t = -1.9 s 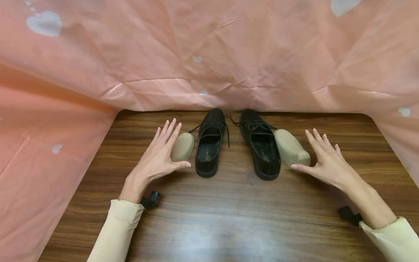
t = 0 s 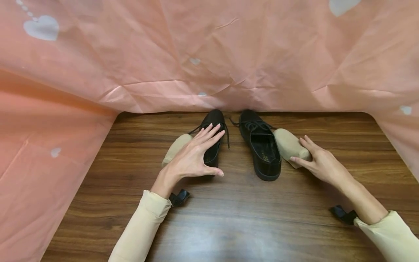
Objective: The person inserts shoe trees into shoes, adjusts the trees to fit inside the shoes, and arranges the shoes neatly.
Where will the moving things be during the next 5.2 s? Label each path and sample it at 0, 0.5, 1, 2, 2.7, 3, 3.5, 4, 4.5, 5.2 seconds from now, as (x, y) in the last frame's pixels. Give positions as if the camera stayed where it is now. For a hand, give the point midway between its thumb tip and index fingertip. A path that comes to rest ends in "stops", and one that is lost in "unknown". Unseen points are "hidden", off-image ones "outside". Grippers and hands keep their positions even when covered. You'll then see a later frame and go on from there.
beige foam shoe tree: (290, 147) (292, 144) (293, 144) (296, 144) (299, 145) (299, 145) (299, 147) (298, 149) (296, 152) (293, 155)
left hand: (228, 154) (233, 151) (240, 151) (252, 149) (261, 150) (261, 147) (264, 143) (262, 142) (261, 141) (261, 139)

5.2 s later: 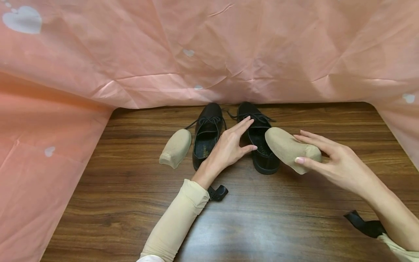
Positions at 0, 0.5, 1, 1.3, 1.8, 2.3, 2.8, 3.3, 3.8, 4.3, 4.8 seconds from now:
beige foam shoe tree: (292, 149) (288, 149) (283, 150) (281, 149) (277, 148) (274, 147) (272, 145) (269, 143) (267, 142) stops
right hand: (299, 148) (294, 148) (288, 148) (287, 147) (283, 144) (279, 140) unknown

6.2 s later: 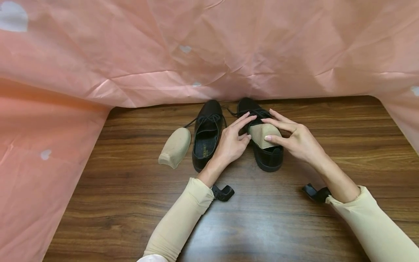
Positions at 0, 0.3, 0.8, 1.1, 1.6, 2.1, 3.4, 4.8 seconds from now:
left hand: (257, 126) (257, 126) (257, 125) (257, 126) (257, 125) (258, 125) (259, 125) (260, 136)
right hand: (268, 129) (268, 127) (269, 127) (268, 125) (267, 125) (265, 122) (269, 118) (277, 140)

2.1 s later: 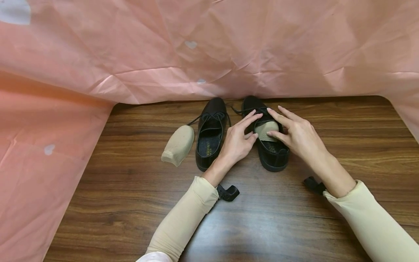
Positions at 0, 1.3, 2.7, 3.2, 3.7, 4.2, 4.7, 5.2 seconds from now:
beige foam shoe tree: (266, 131) (266, 130) (266, 132) (267, 131) (268, 131) (276, 132) (286, 135) (292, 135)
black lace-up shoe: (266, 134) (266, 134) (265, 134) (266, 135) (267, 135) (273, 136) (283, 138) (289, 138)
left hand: (264, 124) (264, 124) (266, 136) (267, 139) (269, 138) (275, 139) (285, 143) (292, 143)
right hand: (271, 122) (275, 117) (283, 139) (282, 142) (283, 143) (290, 144) (300, 149) (308, 150)

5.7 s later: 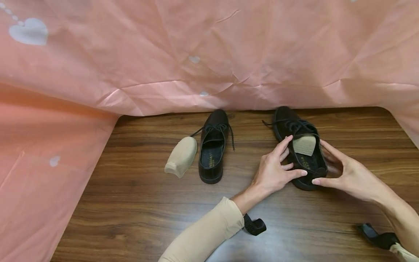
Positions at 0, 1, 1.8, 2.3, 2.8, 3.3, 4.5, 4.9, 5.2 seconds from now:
beige foam shoe tree: (304, 145) (322, 142) (326, 139) (330, 137) (333, 137) stops
black lace-up shoe: (300, 148) (317, 144) (322, 139) (325, 138) (328, 138) (331, 136) (324, 134) stops
left hand: (303, 152) (320, 149) (326, 147) (329, 145) (333, 145) (335, 145) (331, 154) (324, 159) (318, 160)
right hand: (319, 159) (338, 156) (344, 153) (346, 151) (349, 150) (352, 149) (351, 145) (348, 143) (345, 143)

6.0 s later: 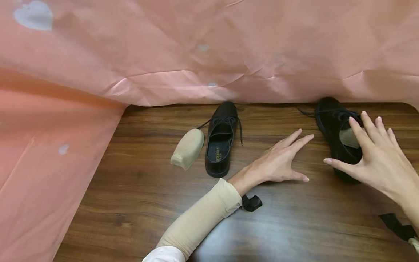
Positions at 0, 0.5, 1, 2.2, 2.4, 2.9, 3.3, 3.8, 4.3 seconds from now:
left hand: (315, 157) (308, 158) (298, 161) (281, 157) (275, 156) (261, 153) (252, 154) (241, 158) (228, 156)
right hand: (341, 140) (330, 140) (314, 141) (297, 140) (297, 141) (283, 144) (276, 143) unknown

